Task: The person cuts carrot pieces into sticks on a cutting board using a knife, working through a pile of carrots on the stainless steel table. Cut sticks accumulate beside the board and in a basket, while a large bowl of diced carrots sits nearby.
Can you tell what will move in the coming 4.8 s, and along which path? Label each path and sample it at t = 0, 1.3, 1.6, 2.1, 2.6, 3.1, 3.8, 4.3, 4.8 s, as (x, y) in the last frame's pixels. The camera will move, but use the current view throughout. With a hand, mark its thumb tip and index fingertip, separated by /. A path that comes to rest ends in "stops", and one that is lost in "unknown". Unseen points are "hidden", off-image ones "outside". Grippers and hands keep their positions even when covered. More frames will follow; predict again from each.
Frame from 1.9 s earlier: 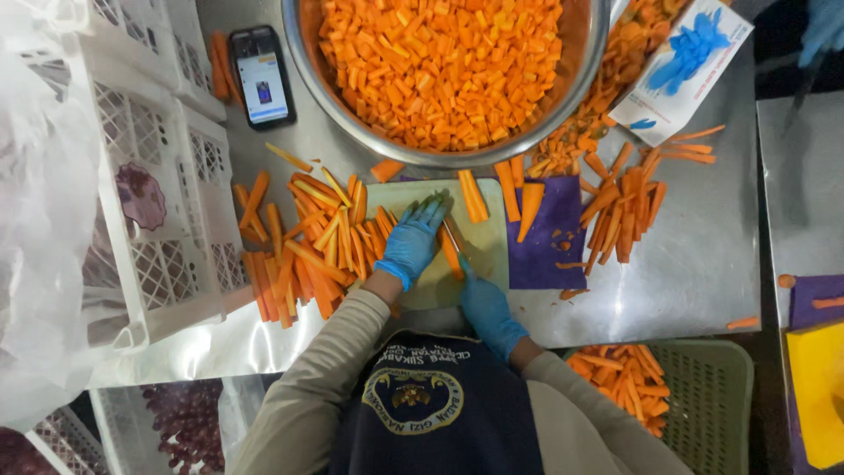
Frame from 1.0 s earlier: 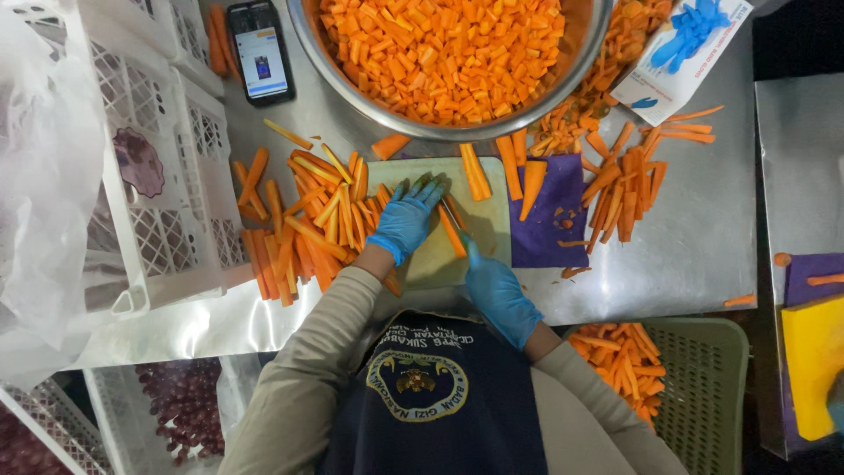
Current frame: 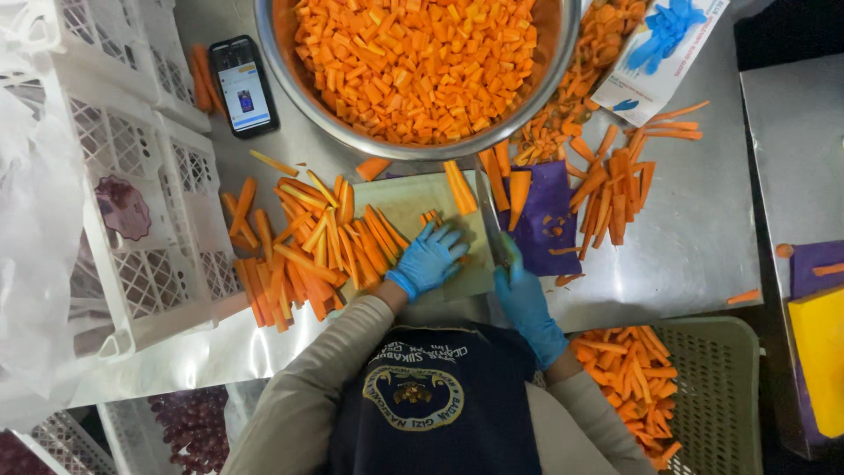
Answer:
kitchen knife with green handle: (493, 227) (492, 241) (473, 235) (459, 229) (456, 237) (453, 237) (457, 237) (455, 244) (514, 227)
carrot half: (443, 235) (387, 228) (387, 228) (387, 228) hidden hidden hidden hidden hidden
carrot half with pale core: (459, 187) (426, 229) (423, 243) (450, 244) stops
left hand: (461, 261)/(464, 237) (439, 271)/(435, 235) (436, 265)/(431, 250) (443, 255)/(435, 232) (434, 240)/(433, 204) (427, 234)/(433, 198) (424, 237)/(432, 204) (429, 238)/(433, 203) (460, 273)/(472, 249)
right hand: (496, 270)/(507, 238) (493, 283)/(508, 247) (487, 283)/(491, 249) (485, 280)/(479, 247) (486, 278)/(469, 241) (478, 275)/(467, 244) (480, 290)/(471, 245) (470, 276)/(465, 251) (518, 265)/(530, 231)

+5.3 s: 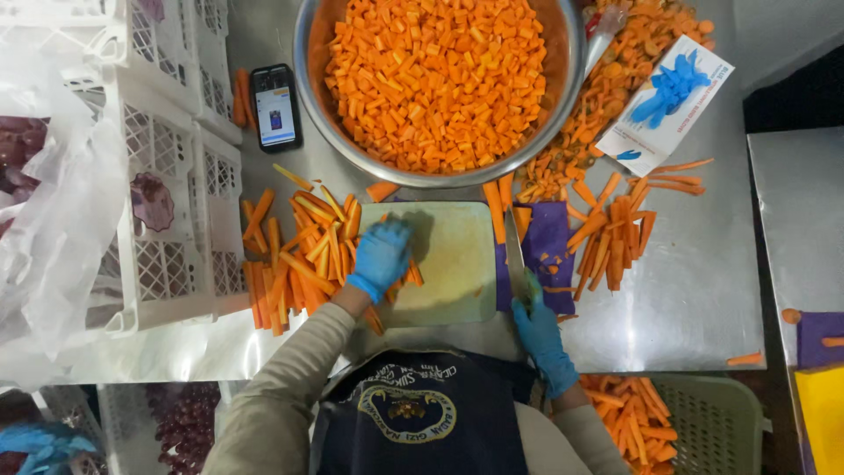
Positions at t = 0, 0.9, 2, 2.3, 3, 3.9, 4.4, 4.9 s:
kitchen knife with green handle: (516, 257) (530, 173) (472, 248) (471, 251) (473, 250) (472, 264) (470, 263) (455, 250)
thick peeled carrot piece: (382, 190) (466, 280) (458, 275) (465, 268) (468, 271) stops
left hand: (410, 250)/(411, 227) (458, 284)/(462, 260) (452, 283)/(460, 259) (468, 282)/(465, 255) (464, 281)/(476, 258) (463, 264)/(469, 236) (458, 266)/(462, 237) (464, 286)/(461, 260)
right hand: (515, 303)/(531, 272) (522, 232)/(550, 189) (491, 299)/(496, 278) (495, 311)/(499, 286) (498, 310)/(505, 291) (498, 304)/(498, 295) (492, 303)/(493, 291) (481, 298)/(485, 282)

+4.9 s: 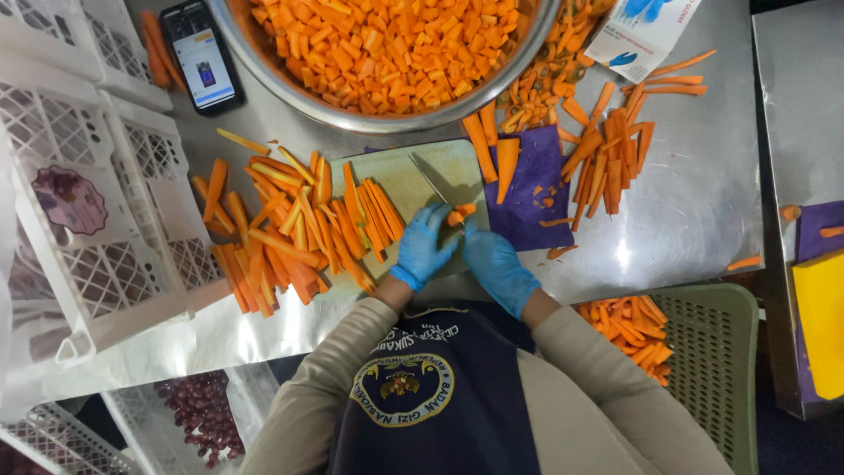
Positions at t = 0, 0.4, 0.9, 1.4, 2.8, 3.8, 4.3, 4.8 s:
kitchen knife with green handle: (438, 191) (453, 189) (464, 227) (464, 228) (455, 225) (457, 238) (476, 263) (518, 245)
thick peeled carrot piece: (459, 215) (437, 205) (432, 194) (434, 197) (437, 197) (438, 204) (442, 203) (395, 193)
left hand: (452, 229)/(445, 202) (451, 216)/(427, 193) (452, 220)/(413, 178) (450, 235)/(452, 206) (436, 221)/(419, 179) (443, 240)/(447, 218) (452, 237)/(450, 199) (411, 229)/(409, 196)
right hand: (472, 237)/(473, 220) (468, 225)/(474, 214) (485, 276)/(485, 240) (498, 275)/(490, 246) (489, 281)/(483, 255) (490, 287)/(481, 254) (503, 299)/(500, 271) (536, 292)/(541, 252)

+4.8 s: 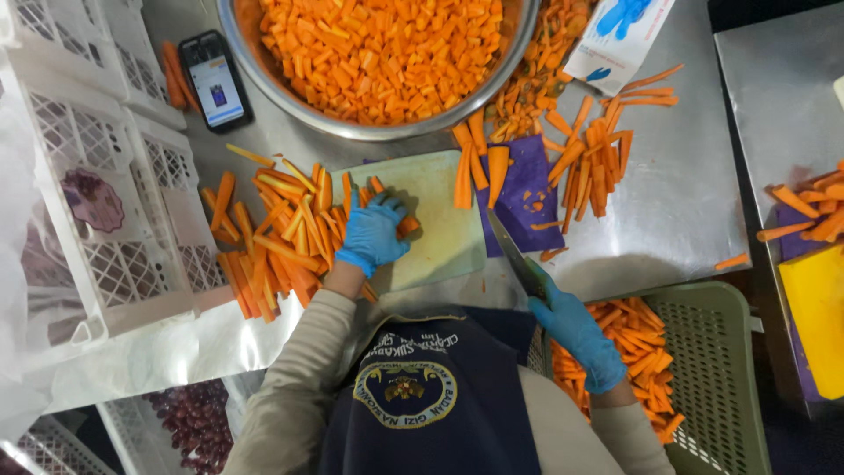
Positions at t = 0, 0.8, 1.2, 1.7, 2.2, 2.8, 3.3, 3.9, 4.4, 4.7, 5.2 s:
kitchen knife with green handle: (513, 256) (466, 226) (458, 222) (460, 224) (459, 236) (457, 227) (520, 217) (527, 219) (545, 226) (521, 216) (456, 212)
thick peeled carrot piece: (393, 207) (394, 200) (394, 200) (394, 200) (394, 200) (394, 200) (394, 200) (360, 201) (359, 201) hidden hidden
split carrot half: (463, 179) (447, 215) (448, 217) (449, 219) (449, 222) (447, 221) (421, 191) (374, 199) (366, 198) stops
long peeled carrot piece: (471, 154) (471, 154) (471, 154) (471, 154) (471, 154) (471, 154) (471, 154) (471, 154) (473, 167) (463, 185) (447, 227)
left hand: (409, 243)/(407, 211) (456, 241)/(429, 209) (449, 240)/(432, 197) (427, 218)/(447, 188) (427, 228)/(440, 198) (440, 235)/(435, 193) (435, 232)/(453, 214) (413, 235)/(420, 205) (469, 174)/(480, 171) (462, 200)/(465, 179) (451, 233)/(448, 215)
right hand: (532, 301)/(535, 263) (483, 272)/(487, 237) (478, 274)/(481, 251) (471, 272)/(475, 276) (478, 276)/(477, 258) (474, 264)/(469, 231) (521, 261)/(537, 229) (520, 260)/(540, 228) (533, 269)/(559, 237) (519, 260)/(523, 241) (484, 263)/(486, 245)

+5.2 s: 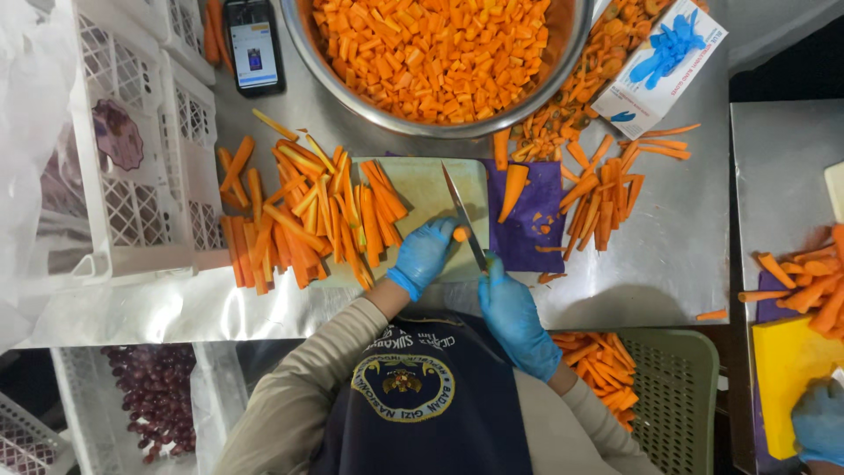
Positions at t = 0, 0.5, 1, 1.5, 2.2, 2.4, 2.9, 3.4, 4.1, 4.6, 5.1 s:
kitchen knife with green handle: (466, 222) (466, 231) (462, 231) (452, 224) (437, 217) (441, 223) (437, 220) (437, 215) (455, 222) stops
long peeled carrot piece: (459, 235) (458, 236) (457, 235) (460, 242) (448, 234) (456, 243) (452, 243) (452, 231) (447, 210) (446, 209) (446, 219)
left hand: (453, 242)/(454, 223) (455, 238)/(463, 202) (456, 234)/(462, 203) (444, 252)/(444, 223) (440, 250)/(438, 237) (443, 251)/(442, 237) (442, 252)/(440, 236) (446, 248)/(439, 225) (449, 245)/(421, 197) (443, 246)/(423, 197) (427, 209)/(447, 180)
right hand: (483, 277)/(488, 259) (485, 280)/(486, 259) (479, 279)/(484, 252) (473, 281)/(476, 265) (465, 269)/(467, 256) (465, 265)/(468, 250) (459, 258)/(461, 249) (445, 256)/(452, 244) (459, 266)/(465, 247) (454, 264)/(460, 237) (453, 268)/(460, 238)

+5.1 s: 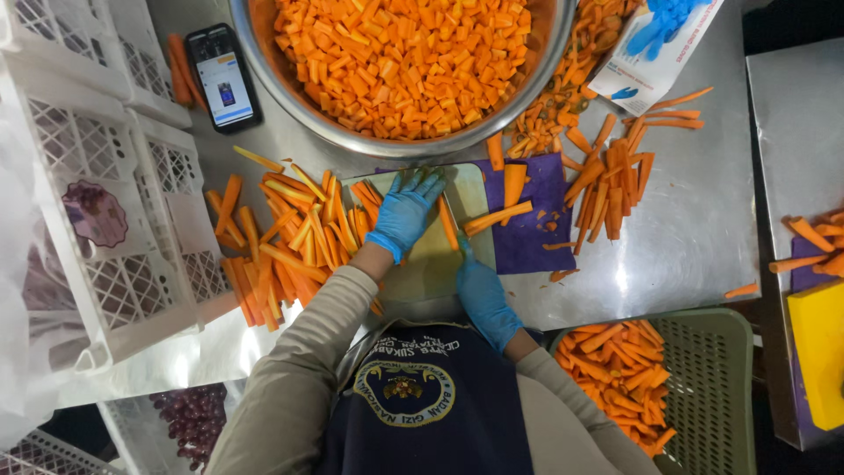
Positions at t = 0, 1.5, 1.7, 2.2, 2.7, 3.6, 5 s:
kitchen knife with green handle: (455, 222) (544, 221) (536, 221) (470, 213) (461, 224) (463, 228) (539, 226)
long peeled carrot piece: (447, 222) (396, 217) (396, 217) (396, 217) (396, 217) hidden hidden
long carrot half: (498, 216) (506, 210) (467, 190) (456, 229) (459, 234) (465, 225) (394, 205)
tapered carrot piece: (514, 187) (514, 187) (514, 187) (514, 187) (514, 187) (514, 187) (488, 205)
left hand: (428, 210)/(444, 177) (488, 210)/(487, 203) (464, 205)/(458, 189) (458, 254)/(437, 208) (444, 244)/(445, 197) (446, 229)/(446, 191) (483, 217)/(488, 191)
right hand: (462, 265)/(465, 234) (530, 264)/(555, 236) (522, 265)/(543, 232) (473, 254)/(482, 222) (472, 274)/(477, 244) (468, 265)/(472, 232) (528, 272)/(543, 249)

